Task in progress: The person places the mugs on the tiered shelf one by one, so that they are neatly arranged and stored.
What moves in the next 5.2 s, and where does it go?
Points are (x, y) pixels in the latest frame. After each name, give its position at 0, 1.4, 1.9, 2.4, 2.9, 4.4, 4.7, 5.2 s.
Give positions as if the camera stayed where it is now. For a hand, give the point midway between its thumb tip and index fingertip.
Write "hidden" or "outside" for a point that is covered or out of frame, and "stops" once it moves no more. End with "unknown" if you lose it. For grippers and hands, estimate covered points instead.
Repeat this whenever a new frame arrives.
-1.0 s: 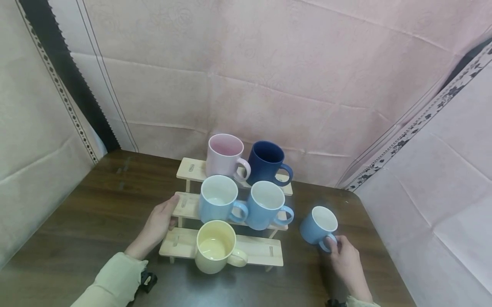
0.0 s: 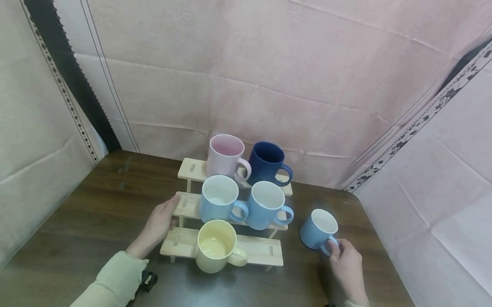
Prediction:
light blue mug with white interior: (318, 229) (326, 236) (322, 240) (310, 245) (296, 247) (279, 245) stops
right hand: (331, 243) (344, 253) (342, 257) (330, 262) (316, 263) (296, 258) stops

